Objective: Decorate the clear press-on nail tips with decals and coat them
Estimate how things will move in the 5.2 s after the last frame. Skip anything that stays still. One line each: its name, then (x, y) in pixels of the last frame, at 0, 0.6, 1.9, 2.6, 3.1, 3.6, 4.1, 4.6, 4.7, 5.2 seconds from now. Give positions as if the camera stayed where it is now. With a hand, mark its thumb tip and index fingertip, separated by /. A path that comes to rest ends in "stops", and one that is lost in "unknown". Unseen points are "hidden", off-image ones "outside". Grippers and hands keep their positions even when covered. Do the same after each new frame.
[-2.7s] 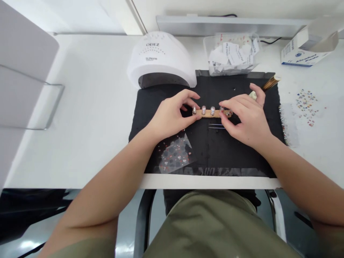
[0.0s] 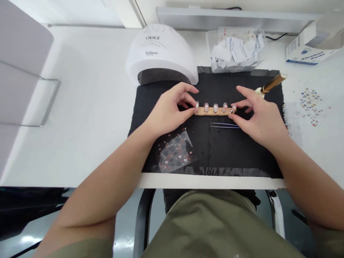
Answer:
clear nail tip on metal peg: (197, 105) (195, 100) (183, 86) (194, 96) (200, 99) (202, 105) (213, 135) (213, 136) (214, 137) (217, 139)
clear decal sheet: (176, 151) (176, 151) (176, 151) (181, 155) (184, 160) (199, 127) (221, 94) (225, 94) (227, 94) (232, 94)
left hand: (196, 111)/(197, 95) (199, 106)/(189, 87) (189, 91)/(175, 78) (202, 100)/(189, 89) (209, 105)/(196, 91) (210, 114)/(201, 99) (207, 136)/(214, 135) (207, 136)/(217, 135) (207, 136)/(220, 134) (211, 137)/(225, 137)
right hand: (233, 115)/(234, 88) (231, 114)/(233, 90) (199, 166)/(188, 155) (199, 170)/(188, 151) (202, 172)/(189, 142) (223, 141)/(213, 107) (236, 118)/(253, 68) (237, 124)/(273, 75) (238, 124)/(276, 74) (240, 123)/(284, 72)

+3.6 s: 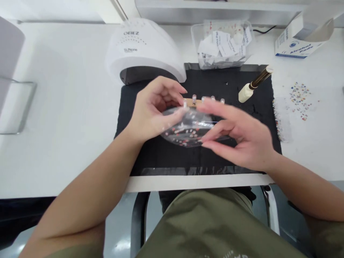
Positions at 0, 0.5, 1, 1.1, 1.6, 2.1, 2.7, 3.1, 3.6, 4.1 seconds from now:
clear nail tip on metal peg: (185, 105) (201, 135) (200, 136) (201, 137) (204, 139) stops
clear decal sheet: (187, 128) (206, 92) (209, 92) (210, 92) (216, 92) (215, 91) (217, 87) (206, 97) (200, 103) (194, 94)
left hand: (193, 114)/(183, 98) (195, 136)/(202, 135) (194, 136)/(205, 134) (194, 137)/(207, 133) (198, 137)/(212, 136) (197, 140)/(213, 135) (188, 140)/(202, 130) (193, 135)/(197, 121) (199, 126)/(197, 123) (213, 143)/(209, 125)
right hand: (207, 142)/(192, 107) (219, 117)/(232, 63) (221, 123)/(246, 71) (221, 124)/(248, 69) (223, 122)/(256, 67) (224, 122)/(260, 63) (226, 122)/(268, 62) (218, 129)/(248, 72) (211, 134)/(228, 80) (213, 129)/(221, 86)

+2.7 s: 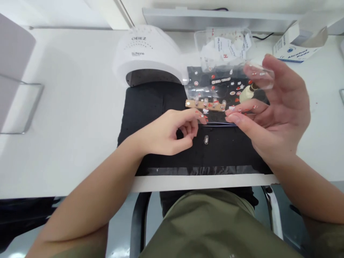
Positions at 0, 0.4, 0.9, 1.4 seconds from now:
clear decal sheet: (220, 87) (210, 97) (202, 102) (195, 94)
left hand: (192, 139)/(205, 129) (201, 130)/(202, 118) (205, 123)/(201, 122) (217, 141)/(213, 124)
right hand: (230, 120)/(270, 62) (222, 126)/(252, 72) (215, 132)/(233, 80) (217, 127)/(228, 84)

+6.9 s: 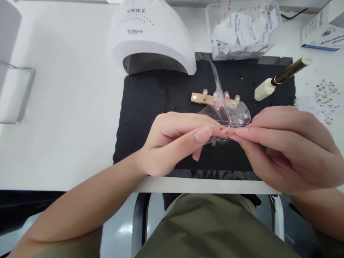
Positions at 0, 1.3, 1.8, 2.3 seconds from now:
clear decal sheet: (223, 111) (237, 103) (208, 95) (217, 89)
left hand: (211, 142)/(240, 144) (223, 139)/(235, 142) (210, 112)/(215, 122) (240, 114)/(237, 103)
right hand: (234, 136)/(230, 141) (229, 138)/(229, 143) (248, 116)/(238, 111) (237, 125)/(233, 129)

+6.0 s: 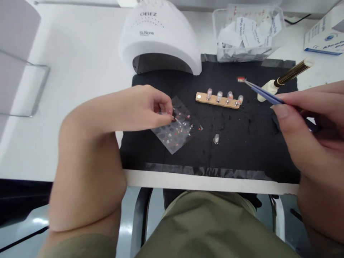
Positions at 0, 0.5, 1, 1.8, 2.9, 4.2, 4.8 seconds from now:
clear nail tip on metal peg: (217, 139) (216, 138) (221, 135) (213, 97) (214, 103) (211, 101) (211, 105)
clear decal sheet: (176, 125) (167, 117) stops
blue tweezers: (274, 100) (267, 102) (265, 103) (253, 113) (244, 117) (253, 112) (250, 114)
small red decal: (241, 79) (233, 82) (232, 84) (224, 98) (216, 104) (213, 101) (213, 106)
left hand: (164, 122)/(163, 122) (210, 142)/(211, 134) (219, 133)/(222, 136) (215, 103)/(211, 103) (214, 107)/(217, 105) (212, 102)/(214, 103) (213, 105)/(217, 106)
right hand: (276, 113)/(276, 95) (267, 109)/(261, 103) (269, 104)/(259, 102) (259, 118)/(257, 118) (252, 123)/(248, 122) (260, 123)/(255, 112) (257, 122)/(248, 119)

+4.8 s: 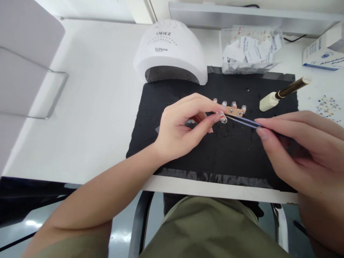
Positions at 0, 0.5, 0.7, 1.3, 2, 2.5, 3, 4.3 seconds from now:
wooden nail tip stand: (226, 110) (226, 110) (226, 110) (226, 110) (226, 110) (226, 110) (226, 110) (240, 106)
clear nail tip on metal peg: (223, 118) (212, 97) (213, 102) (227, 117) (234, 128) (232, 128) (215, 104) (200, 82)
blue tweezers: (255, 125) (236, 129) (229, 135) (242, 142) stops
small red decal: (223, 117) (211, 96) (212, 101) (226, 116) (234, 127) (232, 127) (214, 102) (200, 80)
left hand: (222, 116)/(226, 117) (215, 106)/(214, 101) (214, 103)/(216, 102) (224, 124)/(232, 118) (224, 127)/(239, 131) (224, 127)/(237, 133) (217, 105)/(216, 106) (208, 94)/(201, 87)
right hand: (262, 132)/(253, 130) (243, 133)/(235, 132) (239, 137)/(233, 139) (242, 132)/(236, 128) (246, 142)/(234, 134) (242, 143)/(225, 132) (260, 121)/(280, 74) (262, 119)/(312, 58)

